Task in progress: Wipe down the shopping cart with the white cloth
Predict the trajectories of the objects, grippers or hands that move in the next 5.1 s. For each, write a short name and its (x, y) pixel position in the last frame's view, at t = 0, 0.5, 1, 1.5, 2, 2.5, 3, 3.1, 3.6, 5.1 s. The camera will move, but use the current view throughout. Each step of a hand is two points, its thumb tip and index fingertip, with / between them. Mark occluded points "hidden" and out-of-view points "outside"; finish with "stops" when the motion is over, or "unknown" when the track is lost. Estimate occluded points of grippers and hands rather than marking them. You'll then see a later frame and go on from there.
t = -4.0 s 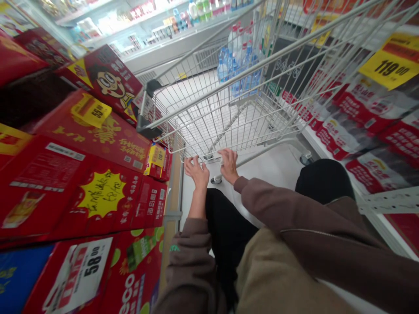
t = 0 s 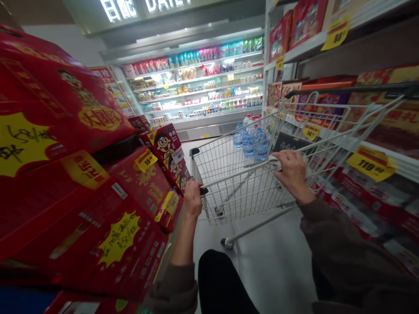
metal shopping cart: (255, 170) (248, 166) (253, 159) (260, 159) (259, 158) (266, 156) (271, 156) (272, 156) (275, 156) (281, 152)
white cloth: (276, 162) (239, 177) (283, 152) (256, 191) (288, 164) (304, 179) (337, 199) (350, 193) (331, 197) (328, 187)
left hand: (196, 185)/(204, 187) (185, 193)/(194, 194) (201, 201)/(209, 198) (251, 204)/(249, 197) (269, 199)/(262, 192) (267, 184)/(260, 185) (274, 183)/(267, 184) (276, 183)/(268, 184) (282, 183)/(281, 186) (284, 182)/(281, 170)
right hand: (278, 168)/(270, 158) (247, 185)/(236, 172) (286, 156)/(279, 148) (261, 195)/(250, 185) (292, 166)/(281, 161) (311, 184)/(293, 178) (301, 196)/(287, 184) (311, 197)/(297, 182) (300, 194)/(289, 181) (303, 197)/(293, 177)

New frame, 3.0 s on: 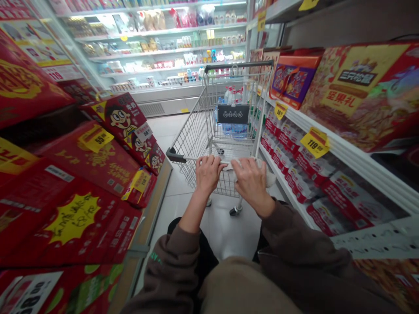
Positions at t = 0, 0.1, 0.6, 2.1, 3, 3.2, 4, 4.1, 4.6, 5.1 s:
metal shopping cart: (223, 138) (224, 138) (227, 138) (233, 134) (230, 135) (229, 135) (229, 138) (229, 140) (233, 138) (228, 135)
white cloth: (268, 177) (279, 172) (265, 175) (266, 166) (246, 166) (249, 165) (252, 171) (254, 171) (264, 164) (236, 171)
left hand: (225, 163)/(221, 164) (226, 163)/(221, 164) (231, 163)/(232, 166) (231, 163)/(232, 152) (206, 153)/(212, 157) (203, 153)/(211, 159) (201, 160)/(211, 170) (205, 162)/(213, 171) (220, 164)/(223, 172) (226, 155)/(230, 141)
right hand: (242, 175)/(233, 165) (251, 175)/(242, 163) (243, 173)/(235, 162) (247, 175)/(241, 158) (251, 174)/(243, 157) (254, 174)/(248, 156) (256, 179)/(250, 161) (259, 178)/(253, 162) (266, 168)/(260, 158) (242, 175)/(232, 161)

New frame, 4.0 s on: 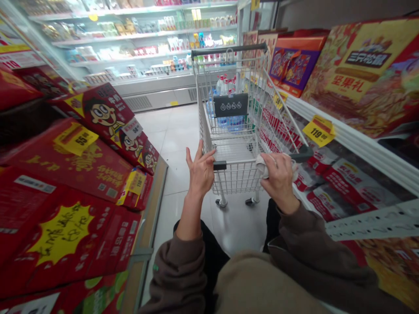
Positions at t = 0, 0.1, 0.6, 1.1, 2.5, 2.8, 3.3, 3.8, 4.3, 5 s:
metal shopping cart: (237, 131) (237, 133) (241, 131) (236, 128) (224, 129) (223, 127) (225, 126) (229, 126) (231, 126) (234, 127)
white cloth: (263, 165) (265, 165) (275, 156) (246, 166) (245, 164) (232, 171) (246, 163) (248, 171) (234, 182) (243, 181)
left hand: (210, 158)/(218, 167) (214, 160)/(221, 168) (233, 160)/(232, 169) (239, 150)/(237, 134) (219, 153)/(225, 131) (219, 153)/(226, 130) (218, 155)/(232, 136) (218, 157)/(234, 141) (220, 159)/(235, 146) (226, 162)/(238, 147)
right hand: (267, 173)/(261, 155) (270, 172)/(264, 156) (277, 161)/(270, 150) (253, 170)/(241, 156) (252, 167)/(240, 156) (244, 176)/(231, 160) (256, 169)/(246, 150) (250, 176)/(247, 156) (236, 183)/(229, 178) (234, 185)/(229, 180)

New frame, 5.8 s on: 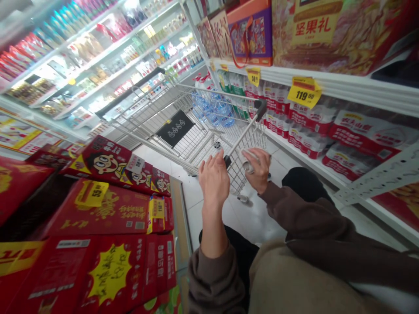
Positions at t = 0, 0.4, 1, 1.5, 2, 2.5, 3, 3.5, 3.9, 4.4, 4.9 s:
metal shopping cart: (202, 133) (202, 134) (195, 141) (195, 144) (188, 148) (187, 140) (187, 139) (188, 137) (189, 135) (192, 133) (194, 131)
white cloth: (249, 166) (254, 159) (242, 168) (245, 166) (237, 161) (230, 150) (234, 150) (244, 146) (242, 141) (237, 145) (243, 142)
left hand: (220, 159)/(226, 153) (225, 175)/(226, 165) (216, 177)/(222, 165) (228, 186)/(220, 168) (207, 184)/(205, 170) (203, 147)/(213, 147) (202, 144)/(211, 144) (218, 133)/(220, 135) (217, 130)/(219, 134) (223, 134)/(225, 126) (224, 132)/(226, 126)
right hand: (241, 168)/(236, 159) (250, 161)/(245, 147) (232, 179)/(222, 176) (235, 174)/(225, 170) (232, 170)/(221, 165) (219, 161)/(209, 157) (226, 157)/(216, 150) (237, 151)/(228, 140) (242, 143)/(237, 130) (236, 146)/(231, 138) (243, 149)/(242, 134)

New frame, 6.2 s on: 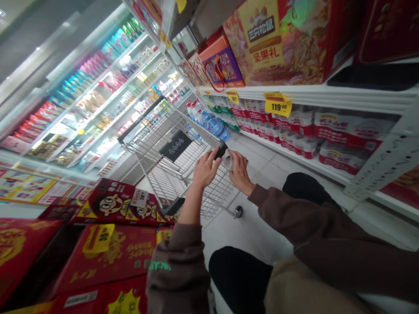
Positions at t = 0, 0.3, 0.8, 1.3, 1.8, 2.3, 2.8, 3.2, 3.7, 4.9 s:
white cloth: (228, 160) (233, 170) (231, 170) (232, 168) (233, 172) (231, 174) (230, 173) (228, 179) (230, 179) (224, 178)
left hand: (217, 158)/(217, 148) (204, 169)/(203, 162) (213, 169)/(203, 162) (215, 168)/(205, 162) (213, 168)/(206, 162) (218, 173)/(203, 164) (190, 184)/(191, 177) (191, 183)/(193, 188) (209, 180)/(199, 176) (198, 187)/(192, 184)
right hand: (234, 171)/(230, 151) (234, 178)/(224, 168) (234, 174)/(225, 167) (235, 174)/(227, 168) (236, 176)/(227, 170) (235, 175)/(226, 169) (237, 177)/(224, 170) (235, 182)/(224, 178) (235, 179)/(226, 174) (233, 181)/(220, 173)

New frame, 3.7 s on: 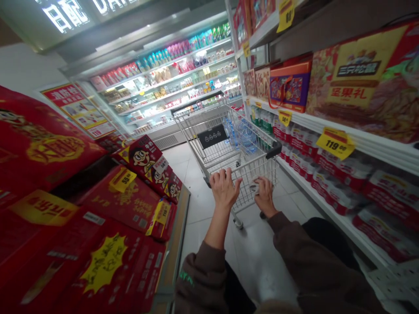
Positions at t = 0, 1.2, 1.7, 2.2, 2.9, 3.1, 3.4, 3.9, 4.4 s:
metal shopping cart: (226, 154) (230, 152) (230, 152) (231, 152) (229, 152) (229, 152) (231, 151) (235, 152) (238, 150)
white cloth: (255, 188) (251, 184) (249, 183) (249, 183) (245, 187) (243, 186) (247, 190) (251, 195) (259, 192)
left hand: (241, 178)/(231, 170) (229, 179)/(222, 173) (230, 180)/(222, 173) (223, 189)/(223, 173) (215, 176)/(219, 172) (215, 177)/(219, 172) (220, 175)/(220, 167) (231, 176)/(231, 172) (245, 176)/(240, 172)
right hand: (259, 190)/(253, 181) (256, 191)/(251, 177) (258, 193)/(247, 182) (256, 190)/(245, 179) (252, 199)/(241, 187) (251, 193)/(239, 181) (255, 199)/(245, 186) (257, 201)/(246, 189) (262, 202)/(253, 188)

